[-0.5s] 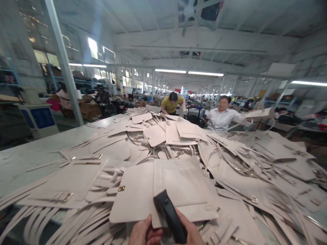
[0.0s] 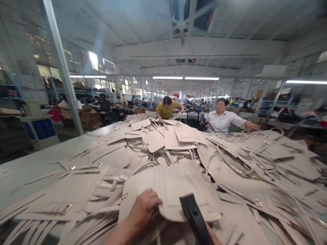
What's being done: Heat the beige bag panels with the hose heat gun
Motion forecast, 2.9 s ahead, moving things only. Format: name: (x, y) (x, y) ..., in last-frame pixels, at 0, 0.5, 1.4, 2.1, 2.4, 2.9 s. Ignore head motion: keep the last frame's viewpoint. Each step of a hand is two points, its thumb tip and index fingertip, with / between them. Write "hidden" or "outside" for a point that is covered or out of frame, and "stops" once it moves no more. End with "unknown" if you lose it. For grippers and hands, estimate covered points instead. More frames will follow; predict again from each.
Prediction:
black hose heat gun: (179, 220) (189, 217) (196, 216) (188, 202) (194, 198) (220, 196)
beige bag panel with gold hardware: (169, 193) (177, 181) (171, 219) (167, 214) (172, 211) (180, 206)
left hand: (158, 202)/(164, 204) (169, 187)/(174, 187) outside outside unknown

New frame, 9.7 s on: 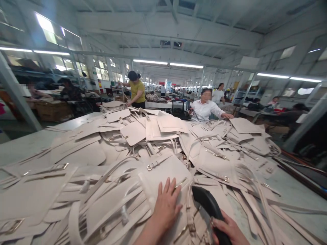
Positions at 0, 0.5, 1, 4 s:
black hose heat gun: (211, 210) (205, 187) (189, 168) hidden
beige bag panel with gold hardware: (148, 194) (147, 201) (146, 203) (158, 122)
left hand: (176, 205)/(179, 188) (177, 223)/(184, 210) (179, 221)/(181, 213) (140, 210)/(148, 191)
right hand: (211, 217)/(206, 211) (201, 188)/(200, 180) (184, 166)/(186, 165) unknown

